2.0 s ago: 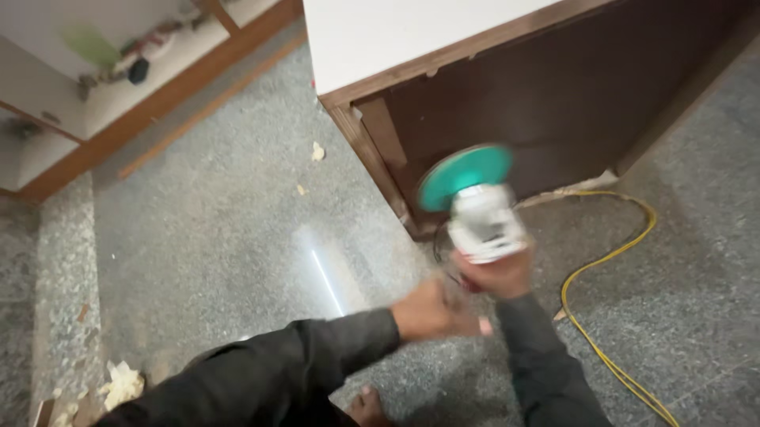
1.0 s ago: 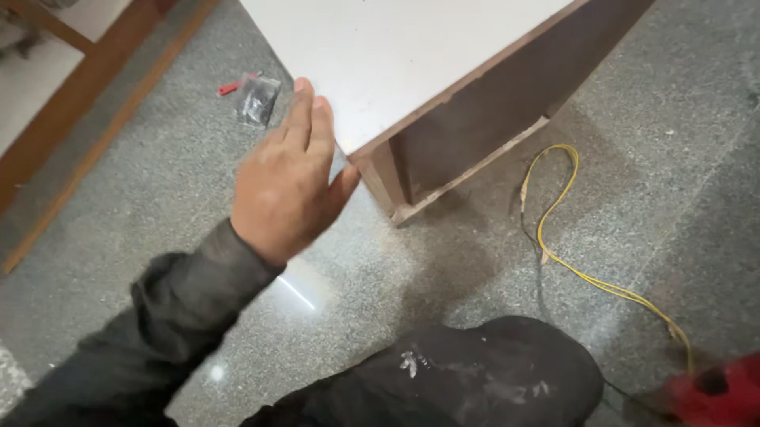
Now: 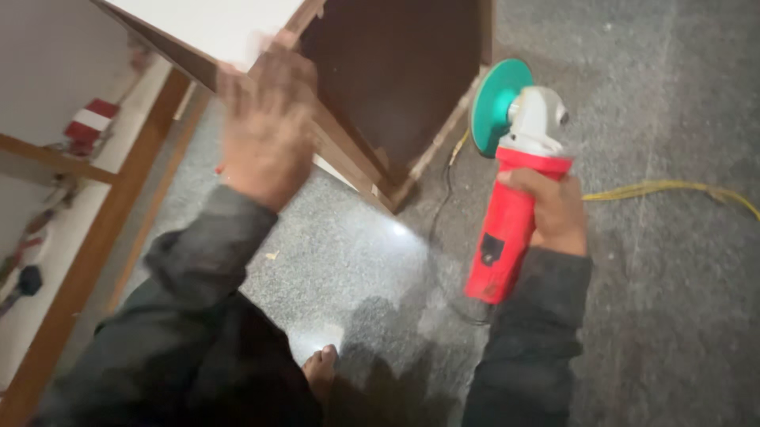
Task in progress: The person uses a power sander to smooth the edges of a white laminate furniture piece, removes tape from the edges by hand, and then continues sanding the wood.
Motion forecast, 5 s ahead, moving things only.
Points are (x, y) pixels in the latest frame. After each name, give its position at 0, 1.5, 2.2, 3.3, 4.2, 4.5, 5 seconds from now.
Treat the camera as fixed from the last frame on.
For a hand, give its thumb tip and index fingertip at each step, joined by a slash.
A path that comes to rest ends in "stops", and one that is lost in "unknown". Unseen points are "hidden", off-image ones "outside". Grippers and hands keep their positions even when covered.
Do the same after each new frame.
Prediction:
red power sander with green disc: (519, 190) (532, 258) (510, 257) (357, 217) (368, 235) (341, 209) (366, 236)
left hand: (298, 111)/(298, 55) (438, 159)/(407, 152) (412, 166)/(410, 158) (310, 240)/(302, 245) (318, 244)/(322, 243) (338, 258)/(330, 209) (357, 283)/(353, 243)
right hand: (512, 177)/(510, 157) (547, 251)/(535, 233) (520, 250)/(509, 235) (350, 210)/(351, 203) (375, 217)/(366, 218) (338, 199)/(336, 187) (364, 229)/(362, 224)

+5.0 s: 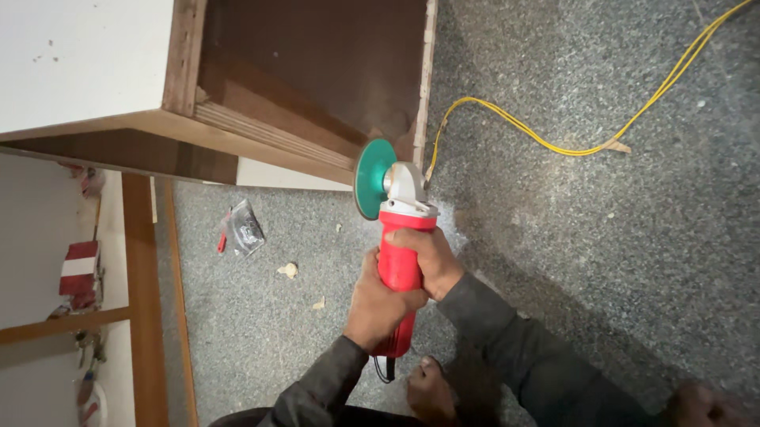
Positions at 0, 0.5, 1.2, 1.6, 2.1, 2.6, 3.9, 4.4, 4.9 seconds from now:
red power sander with green disc: (401, 241) (412, 246) (386, 260) (387, 262) (374, 256) (377, 252) (392, 251) (378, 243) (405, 240)
left hand: (421, 296)/(392, 256) (427, 294)/(398, 255) (404, 316)/(380, 280) (403, 319)/(379, 279) (399, 312)/(374, 282) (398, 306)/(382, 272) (407, 299)/(392, 268) (405, 299)/(383, 262) (423, 283)/(408, 258)
right hand: (396, 235)/(389, 231) (408, 232)/(397, 231) (376, 252)/(369, 239) (378, 255)/(369, 243) (370, 251)/(363, 238) (364, 243)/(358, 227) (377, 234)/(370, 226) (367, 238)/(363, 219) (397, 217)/(388, 216)

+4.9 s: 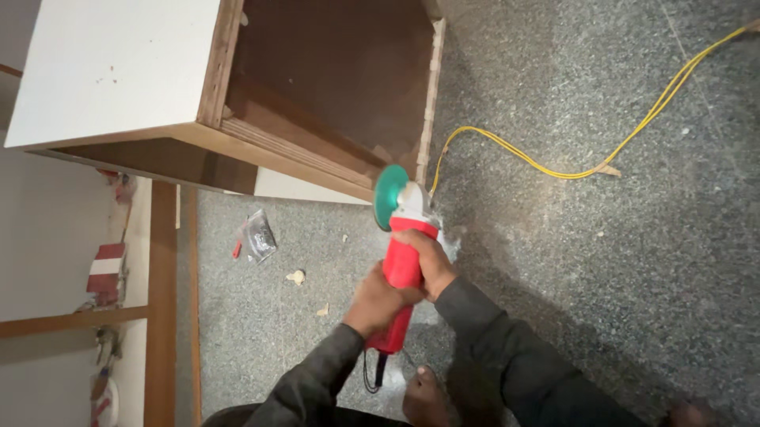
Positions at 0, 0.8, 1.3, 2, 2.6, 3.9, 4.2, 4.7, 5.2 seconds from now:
red power sander with green disc: (406, 253) (406, 255) (382, 245) (366, 241) (514, 187) (324, 199) (395, 243) (426, 254) (406, 248)
left hand: (421, 294)/(409, 269) (417, 300)/(410, 281) (398, 295)/(384, 270) (388, 298)/(366, 256) (353, 202)/(353, 162) (365, 278)/(307, 210) (419, 298)/(381, 252) (445, 306)/(400, 254) (425, 308)/(382, 249)
right hand: (399, 230)/(392, 229) (400, 236)/(392, 235) (374, 233)/(368, 223) (360, 229)/(352, 217) (528, 168)/(499, 166) (307, 186)/(299, 164) (389, 228)/(378, 221) (429, 229)/(418, 232) (406, 226)/(394, 228)

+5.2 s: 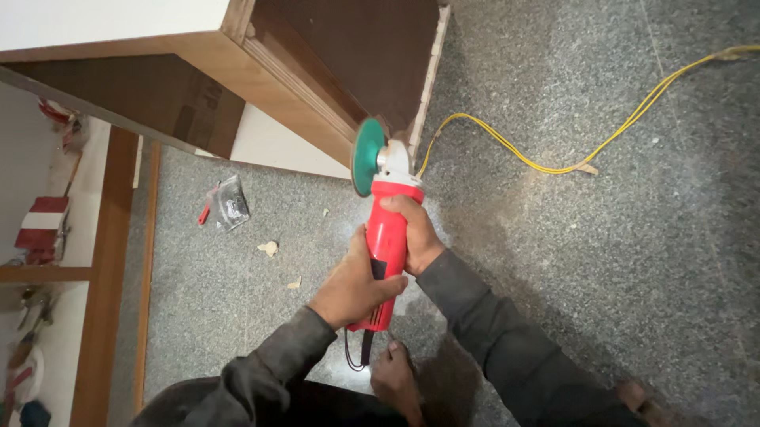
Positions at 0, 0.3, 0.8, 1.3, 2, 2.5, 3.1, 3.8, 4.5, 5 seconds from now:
red power sander with green disc: (388, 222) (416, 187) (636, 130) (606, 156) (586, 130) (749, 34) outside (733, 62) outside outside
left hand: (403, 280)/(364, 221) (391, 273)/(383, 196) (427, 212)/(424, 148) (312, 89)/(305, 53) (262, 16)/outside outside (338, 25)/outside outside outside outside
right hand: (391, 200)/(378, 203) (425, 158)/(408, 151) (701, 89)/(624, 110) (651, 111)/(591, 124) (620, 105)/(554, 107) outside outside outside/(665, 55) outside outside

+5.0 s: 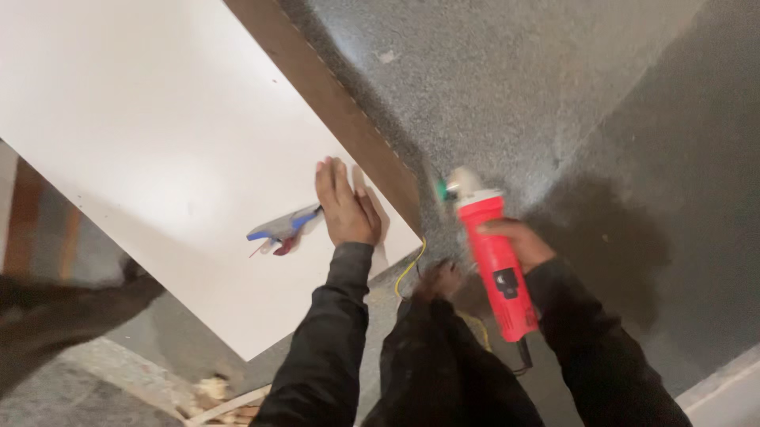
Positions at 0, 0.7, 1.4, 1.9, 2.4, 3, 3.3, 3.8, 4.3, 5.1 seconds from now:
red power sander with green disc: (493, 249) (406, 143) outside outside outside outside outside outside outside outside
left hand: (359, 189)/(340, 164) (166, 74)/(135, 76) (207, 97)/(184, 99) (225, 98)/(197, 102) outside (173, 77)/(127, 143) (158, 51)/(121, 126) (132, 31)/(105, 112) (144, 40)/(105, 117) (153, 43)/(111, 117)
right hand: (483, 230)/(471, 234) (387, 129)/(389, 145) outside outside outside outside outside outside outside outside

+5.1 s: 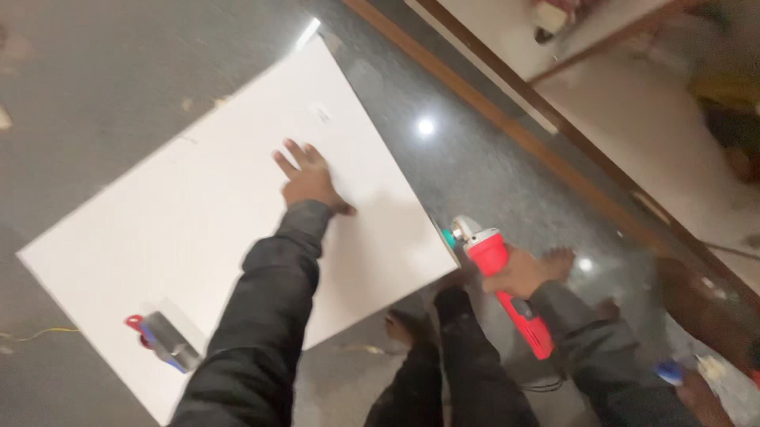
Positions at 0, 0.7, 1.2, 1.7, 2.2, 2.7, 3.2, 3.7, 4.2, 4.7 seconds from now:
red power sander with green disc: (501, 279) (408, 134) (433, 175) (405, 133) (387, 127) (388, 128) (395, 134) (400, 122) (401, 131) (389, 123)
left hand: (353, 218)/(302, 146) (356, 227)/(308, 162) (359, 233)/(314, 169) (280, 73)/(284, 103) (277, 90)/(281, 117) (278, 96)/(282, 120) (283, 93)/(289, 117) (290, 83)/(298, 106) (290, 86)/(296, 107) (283, 92)/(287, 117)
right hand: (484, 284)/(485, 259) (393, 144)/(402, 122) (418, 182)/(417, 158) (398, 147)/(410, 117) (379, 136)/(393, 113) (379, 139)/(396, 118) (384, 144)/(400, 117) (387, 136)/(393, 107) (390, 144)/(395, 114) (382, 133)/(397, 107)

